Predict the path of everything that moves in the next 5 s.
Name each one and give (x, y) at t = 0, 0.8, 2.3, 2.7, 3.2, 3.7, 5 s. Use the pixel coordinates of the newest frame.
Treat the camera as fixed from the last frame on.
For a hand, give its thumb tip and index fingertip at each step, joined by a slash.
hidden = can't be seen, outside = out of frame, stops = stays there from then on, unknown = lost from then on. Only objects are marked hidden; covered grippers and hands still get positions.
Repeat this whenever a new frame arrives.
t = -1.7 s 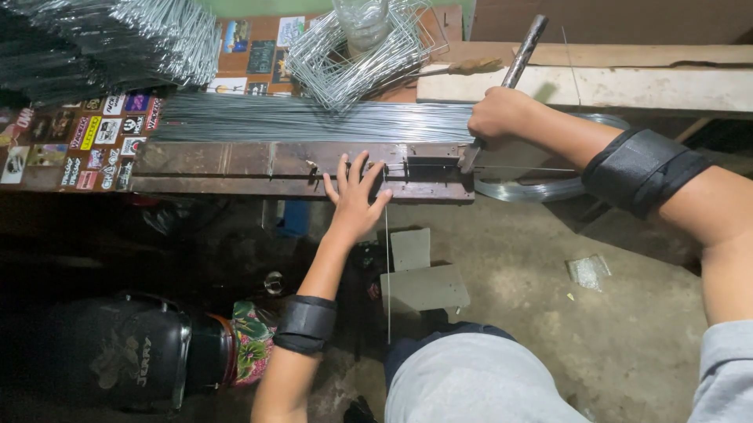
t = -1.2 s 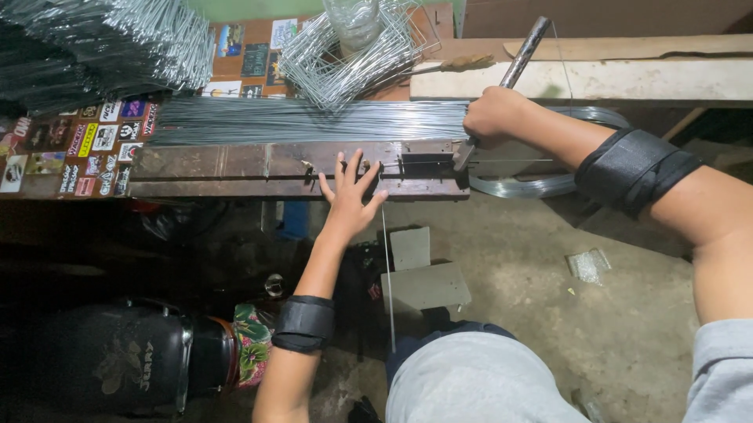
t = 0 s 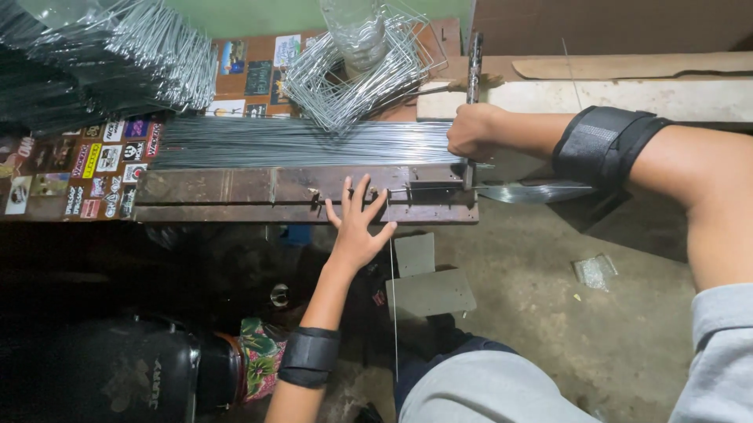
metal bending lever bar: (473, 108) (528, 129) (557, 202) (518, 249) (502, 266) (493, 271) (500, 204)
single thin steel wire: (400, 190) (404, 189) (422, 201) (428, 202) (432, 203) (404, 245) (360, 259)
left hand: (395, 228)/(386, 196) (395, 228)/(389, 193) (400, 230)/(392, 192) (401, 232)/(392, 193) (404, 235)/(392, 192) (396, 217)/(394, 186) (360, 243)/(359, 225)
right hand: (476, 151)/(478, 147) (498, 170)/(503, 163) (504, 209)/(515, 202) (484, 223)/(484, 223) (464, 243)/(466, 237) (457, 257)/(455, 250) (486, 208)/(477, 197)

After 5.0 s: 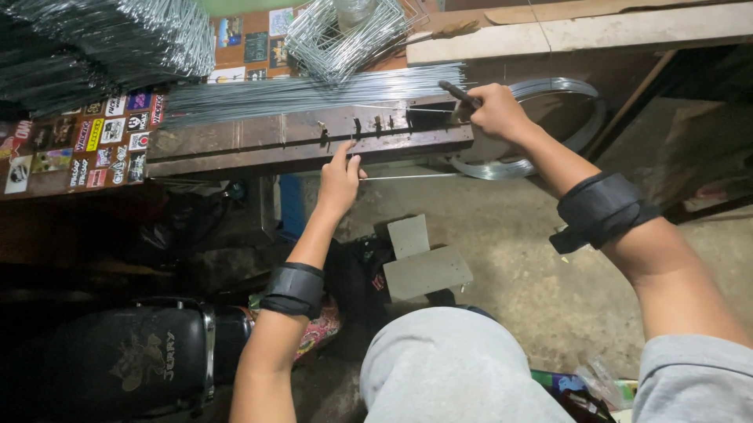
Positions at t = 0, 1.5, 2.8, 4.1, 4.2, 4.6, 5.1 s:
metal bending lever bar: (482, 108) (479, 105) (534, 58) (455, 44) (454, 43) (457, 44) (464, 42)
left hand: (358, 156)/(357, 142) (362, 155)/(346, 129) (368, 173)/(351, 128) (362, 182)/(350, 126) stops
right hand: (471, 113)/(461, 106) (469, 109)/(460, 103) (500, 96)/(500, 97) (461, 84)/(464, 80) (460, 82)/(465, 79) (461, 82)/(462, 80) (466, 80)/(470, 78)

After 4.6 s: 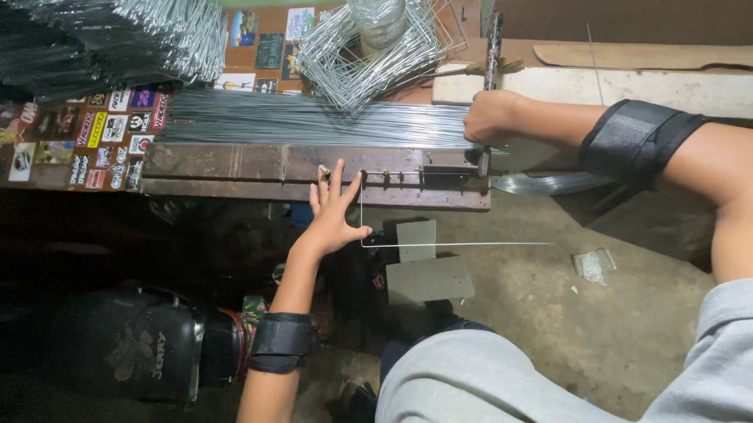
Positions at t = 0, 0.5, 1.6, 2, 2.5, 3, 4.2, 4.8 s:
metal bending lever bar: (491, 92) (500, 92) (553, 188) (553, 203) (560, 224) (568, 214) (547, 190) (546, 192)
single thin steel wire: (361, 214) (363, 214) (360, 214) (361, 210) (364, 215) (361, 197) (365, 219) (363, 227)
left hand: (368, 236)/(360, 175) (369, 235)/(362, 173) (366, 235)/(362, 174) (369, 234)/(363, 173) (375, 239)/(360, 175) (355, 206)/(356, 176) (363, 208)/(368, 212) (366, 216)/(357, 186)
right hand: (489, 134)/(491, 131) (495, 134)/(500, 131) (511, 193)/(519, 184) (506, 198)/(516, 191) (526, 219)/(523, 209) (529, 214)/(522, 210) (514, 186)/(507, 177) (505, 183)/(499, 169)

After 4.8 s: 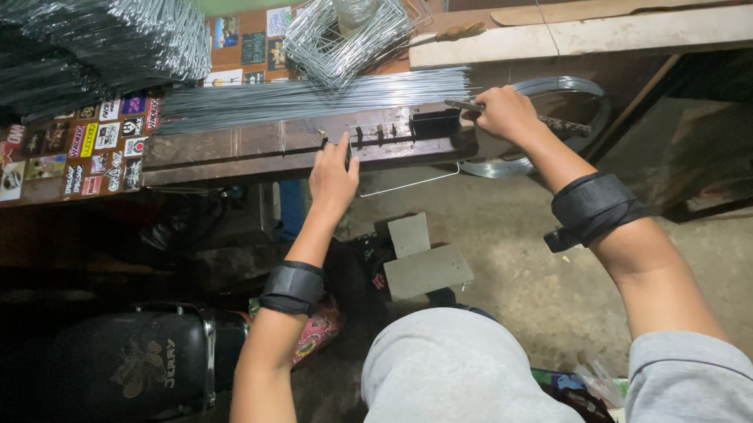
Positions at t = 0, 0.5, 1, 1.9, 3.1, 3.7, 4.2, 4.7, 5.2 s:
metal bending lever bar: (518, 118) (521, 116) (535, 85) (484, 44) (456, 40) (477, 49) (523, 77) (533, 112) (530, 136)
left hand: (356, 162)/(345, 136) (361, 155)/(355, 133) (365, 163)/(353, 133) (368, 184)/(348, 133) stops
right hand: (480, 115)/(473, 105) (490, 113)/(482, 100) (493, 98)/(495, 85) (478, 86)/(487, 82) (463, 83)/(468, 81) (477, 91)/(476, 87) (495, 112)/(496, 106) (496, 128)/(502, 123) (492, 135)/(501, 132)

